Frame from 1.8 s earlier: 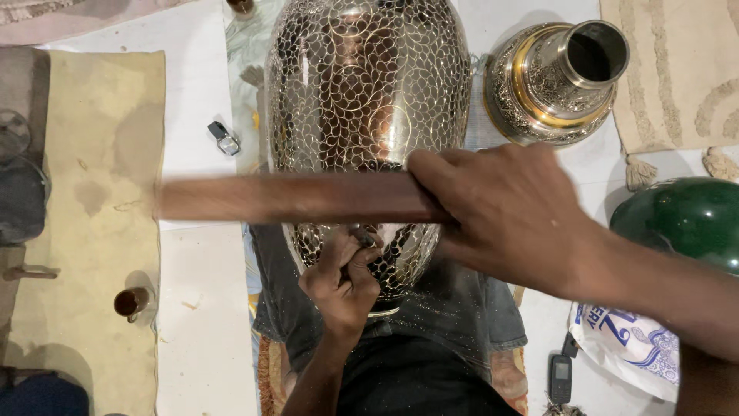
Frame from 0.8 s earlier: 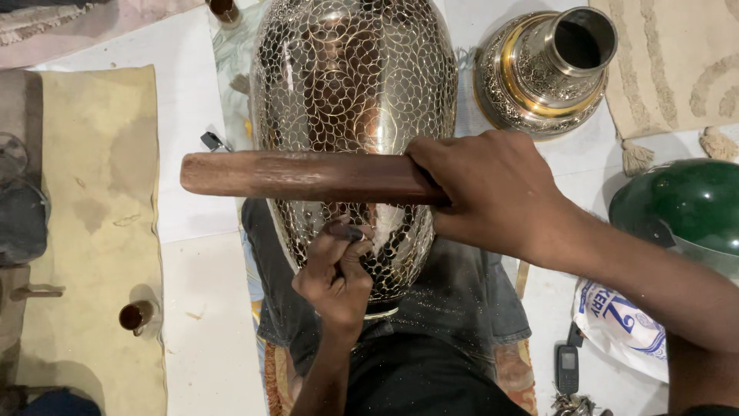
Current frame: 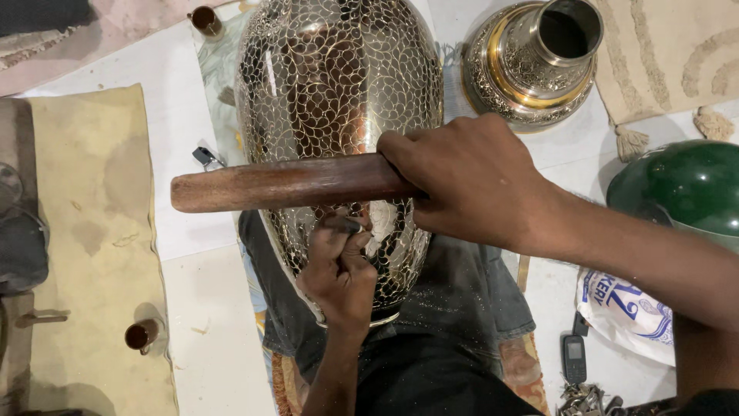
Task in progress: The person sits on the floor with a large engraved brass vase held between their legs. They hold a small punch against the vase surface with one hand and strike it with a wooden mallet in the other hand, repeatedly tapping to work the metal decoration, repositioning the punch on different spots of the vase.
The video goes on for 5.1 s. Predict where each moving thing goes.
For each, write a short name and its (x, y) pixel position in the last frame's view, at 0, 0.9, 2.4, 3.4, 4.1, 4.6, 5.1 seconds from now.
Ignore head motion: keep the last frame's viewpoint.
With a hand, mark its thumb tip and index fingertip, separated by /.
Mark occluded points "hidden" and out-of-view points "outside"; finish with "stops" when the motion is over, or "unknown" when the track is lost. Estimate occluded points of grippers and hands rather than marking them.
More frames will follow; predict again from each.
wooden mallet stick: (306, 183) (269, 136) (319, 142) (304, 193) (266, 181) (299, 186) (320, 189)
small metal punch: (345, 225) (355, 204) (351, 216) stops
left hand: (355, 238)/(347, 221) (353, 214)/(354, 197) (350, 230)/(340, 198) (348, 227)/(335, 204) (342, 228)/(328, 198) (349, 219)/(350, 211) (344, 223)/(346, 204)
right hand: (426, 194)/(412, 162) (432, 177)/(419, 146) (436, 175)/(426, 142) (433, 185)/(403, 163) (416, 192)/(393, 160) (430, 193)/(410, 163) (437, 187)/(422, 165)

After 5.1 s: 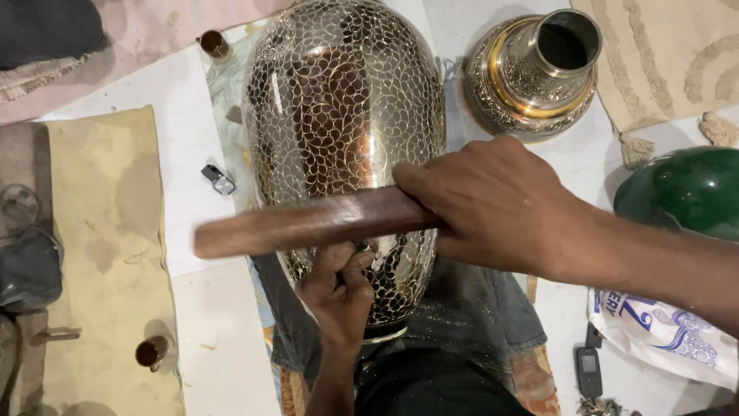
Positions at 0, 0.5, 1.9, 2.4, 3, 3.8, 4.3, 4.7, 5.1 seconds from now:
wooden mallet stick: (323, 222) (285, 199) (331, 210) (336, 208) (307, 119) (403, 224) (310, 199) (316, 226) (318, 223)
small metal punch: (360, 246) (359, 239) (364, 245) (367, 245) (369, 241) (354, 264) (345, 260) (350, 266) (353, 264)
left hand: (350, 253)/(352, 234) (350, 253)/(352, 227) (351, 259)/(349, 223) (356, 254)/(358, 226) (354, 258)/(357, 230) (349, 269)/(344, 245) (345, 267)/(345, 255) stops
right hand: (449, 218)/(431, 195) (448, 214)/(419, 195) (464, 221)/(442, 196) (473, 217)/(448, 194) (458, 216)/(449, 187) (484, 281)/(478, 251) (478, 266)/(460, 233) (476, 274)/(456, 237) (485, 274)/(468, 242)

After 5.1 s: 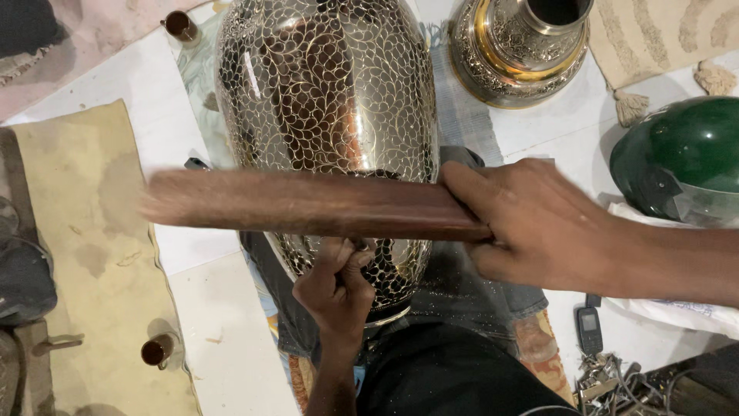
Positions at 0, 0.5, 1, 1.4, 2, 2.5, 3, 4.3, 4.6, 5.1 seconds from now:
wooden mallet stick: (323, 206) (351, 209) (426, 142) (449, 221) (530, 104) (449, 112) (447, 115) (404, 159) (433, 141) (417, 161)
small metal punch: (359, 244) (360, 242) (286, 238) (363, 187) (385, 191) (378, 189) stops
left hand: (351, 247)/(356, 237) (347, 250)/(355, 238) (309, 238)/(289, 219) (355, 205)/(358, 170) (350, 231)/(378, 174) (349, 221)/(370, 172) (344, 221)/(370, 174) (331, 216)/(373, 171) (330, 214)/(375, 172) (331, 207)/(369, 176)
right hand: (490, 243)/(472, 213) (487, 236)/(470, 205) (451, 230)/(456, 213) (445, 272)/(460, 261) (481, 208)/(491, 201) (464, 187)/(467, 170) (467, 199)/(465, 180) (457, 197)/(461, 184) (449, 199)/(451, 188) (456, 212)/(460, 203)

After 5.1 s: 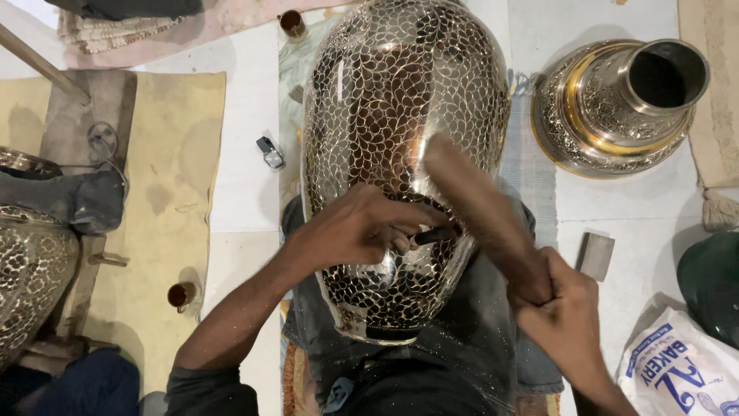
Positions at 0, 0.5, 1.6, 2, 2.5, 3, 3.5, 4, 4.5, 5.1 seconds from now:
wooden mallet stick: (487, 217) (484, 205) (459, 196) (468, 201) (494, 224) (502, 241) (473, 243) (514, 282) (493, 257) (360, 264)
small metal punch: (434, 235) (413, 219) (408, 222) (402, 226) (398, 229) (393, 233) (390, 237) (386, 236) (265, 246) (254, 305)
left hand: (384, 238)/(435, 220) (371, 233)/(418, 196) (366, 228)/(408, 205) (360, 230)/(410, 204) (358, 235)/(405, 208) (364, 230)/(406, 214) (359, 226)/(402, 225) (356, 225)/(398, 228) (281, 266)/(272, 228) (267, 317)/(256, 291)
right hand: (513, 285)/(521, 277) (478, 290)/(495, 284) (492, 268)/(500, 257) (479, 269)/(490, 254) (473, 285)/(482, 271) (460, 290)/(467, 285) (463, 303)/(472, 296) (446, 299)/(458, 295) (425, 330)/(444, 307) (361, 347)/(369, 335)

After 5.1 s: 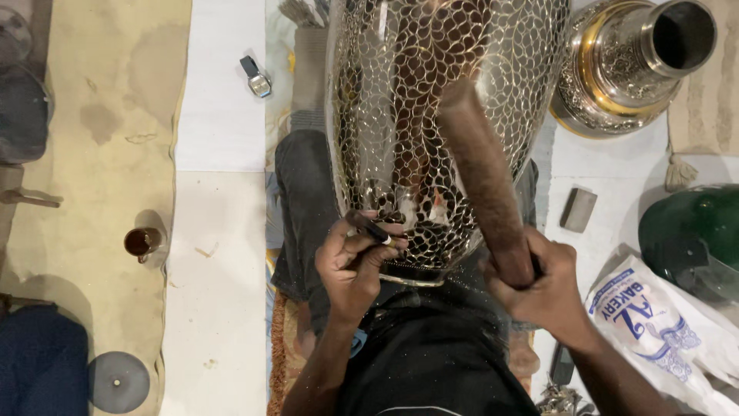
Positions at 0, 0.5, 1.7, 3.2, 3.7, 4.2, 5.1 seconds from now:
wooden mallet stick: (487, 185) (389, 265) (328, 294) (342, 203) (361, 257) (345, 238) (272, 222)
small metal punch: (369, 228) (371, 290) hidden (366, 269) (349, 269) (332, 270) (338, 272)
left hand: (383, 241)/(375, 212) (383, 278)/(386, 277) (386, 290)/(388, 284) (353, 263)/(366, 252) (352, 261)/(361, 259) (340, 255)/(351, 249) (346, 256)/(359, 248)
right hand: (487, 270)/(500, 257) (500, 322)/(480, 268) (511, 322)/(496, 299) (464, 308)/(460, 278) (495, 302)/(476, 272) (466, 289)/(449, 249) (446, 277)/(436, 261)

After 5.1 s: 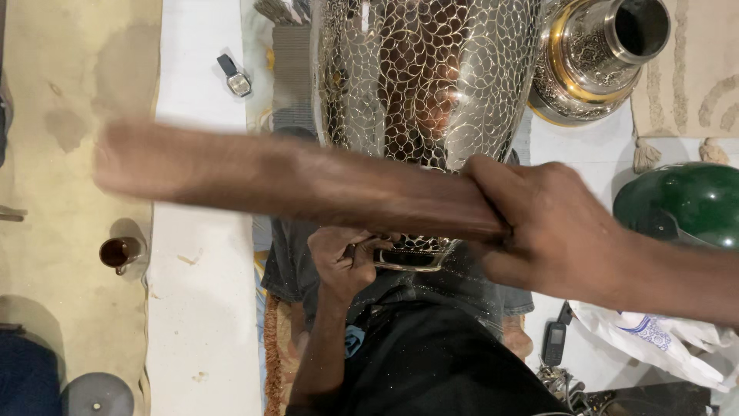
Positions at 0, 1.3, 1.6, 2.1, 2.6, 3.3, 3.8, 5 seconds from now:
wooden mallet stick: (306, 185) (376, 208) (338, 190) (380, 219) (363, 215) (375, 223) (386, 211) (364, 180)
small metal punch: (364, 245) (376, 243) (377, 243) hidden hidden hidden hidden (384, 232)
left hand: (369, 229)/(384, 218) (380, 225)/(391, 222) (377, 227)/(394, 224) (377, 227)/(392, 221) (378, 229)/(395, 230) (379, 235)/(396, 227) (378, 248)/(396, 226) (383, 233)/(393, 219)
right hand: (491, 228)/(482, 210) (509, 237)/(494, 216) (505, 240)/(494, 216) (502, 243)/(504, 219) (510, 253)/(505, 226) (505, 261)/(491, 221) (500, 262)/(497, 223) (481, 251)/(476, 206)

